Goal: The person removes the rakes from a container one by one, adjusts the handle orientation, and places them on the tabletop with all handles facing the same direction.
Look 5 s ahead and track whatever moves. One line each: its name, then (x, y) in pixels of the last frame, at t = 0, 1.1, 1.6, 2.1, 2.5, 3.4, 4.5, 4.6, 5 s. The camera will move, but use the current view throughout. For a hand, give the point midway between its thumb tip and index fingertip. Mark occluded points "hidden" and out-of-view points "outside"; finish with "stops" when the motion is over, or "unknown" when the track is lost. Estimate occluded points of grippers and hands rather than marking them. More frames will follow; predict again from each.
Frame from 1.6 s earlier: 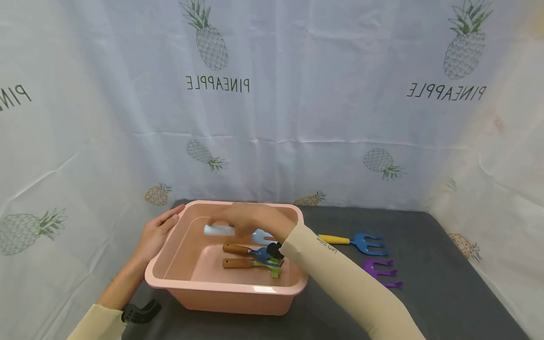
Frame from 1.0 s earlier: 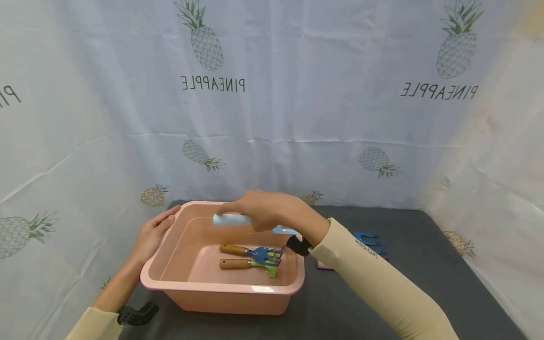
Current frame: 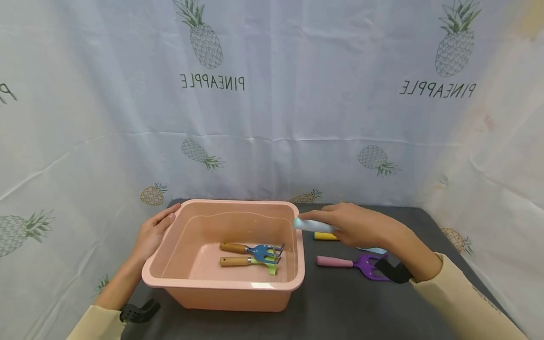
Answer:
light blue plastic rake: (340, 232) (366, 288) (364, 296) stops
right hand: (318, 228) (345, 286) (343, 297) (343, 297) (341, 297) (334, 274) (268, 214) (257, 216) (229, 225)

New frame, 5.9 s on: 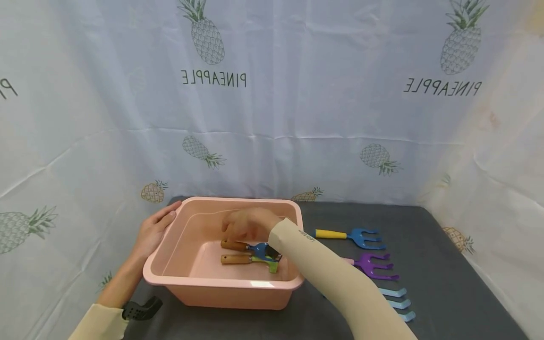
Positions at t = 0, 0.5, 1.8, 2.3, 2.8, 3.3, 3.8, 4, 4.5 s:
blue rake with wooden handle: (252, 248) (252, 248) (251, 250) (248, 242) (247, 240) (246, 241) (247, 241) (247, 240) (245, 227)
right hand: (228, 244) (223, 244) (223, 249) (226, 245) (225, 241) (223, 245) (222, 244) (222, 244) (218, 227)

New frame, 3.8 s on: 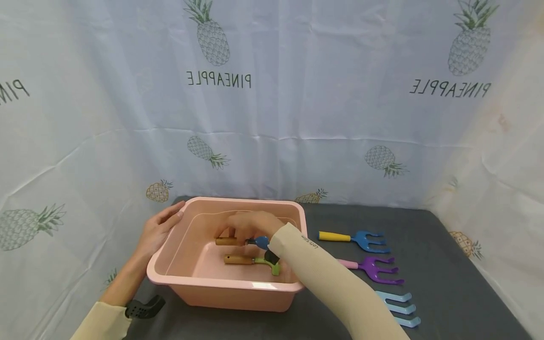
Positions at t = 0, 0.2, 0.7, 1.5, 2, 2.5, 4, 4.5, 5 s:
blue rake with wooden handle: (250, 242) (250, 241) (249, 228) (283, 203) (349, 207) (390, 227) (433, 256) (429, 253) (429, 253)
right hand: (225, 245) (225, 245) (221, 227) (250, 200) (319, 200) (361, 221) (414, 255) (409, 243) (366, 221)

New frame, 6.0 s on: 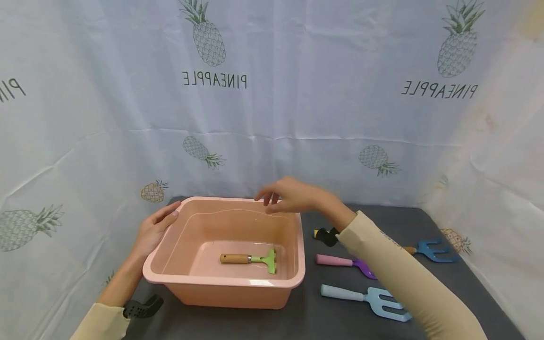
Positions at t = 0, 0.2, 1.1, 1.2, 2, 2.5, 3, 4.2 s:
green rake with wooden handle: (249, 259) (249, 259) (249, 259) (249, 259) (249, 259) (249, 259) (247, 253) (238, 243)
right hand: (260, 209) (244, 213) (218, 238) (216, 243) (227, 258) (230, 262) (229, 254) (217, 246)

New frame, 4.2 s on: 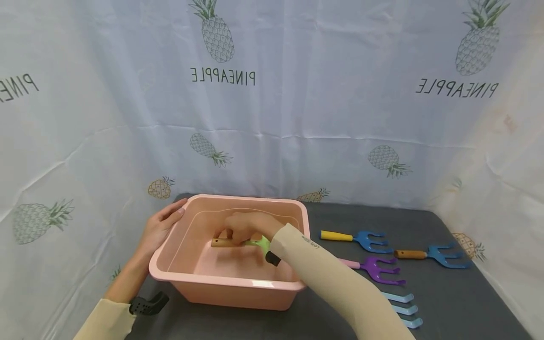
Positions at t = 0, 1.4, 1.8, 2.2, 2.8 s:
green rake with wooden handle: (244, 243) (337, 218) (406, 249) (447, 277) (443, 285)
right hand: (223, 244) (304, 215) (377, 242) (424, 271) (424, 288)

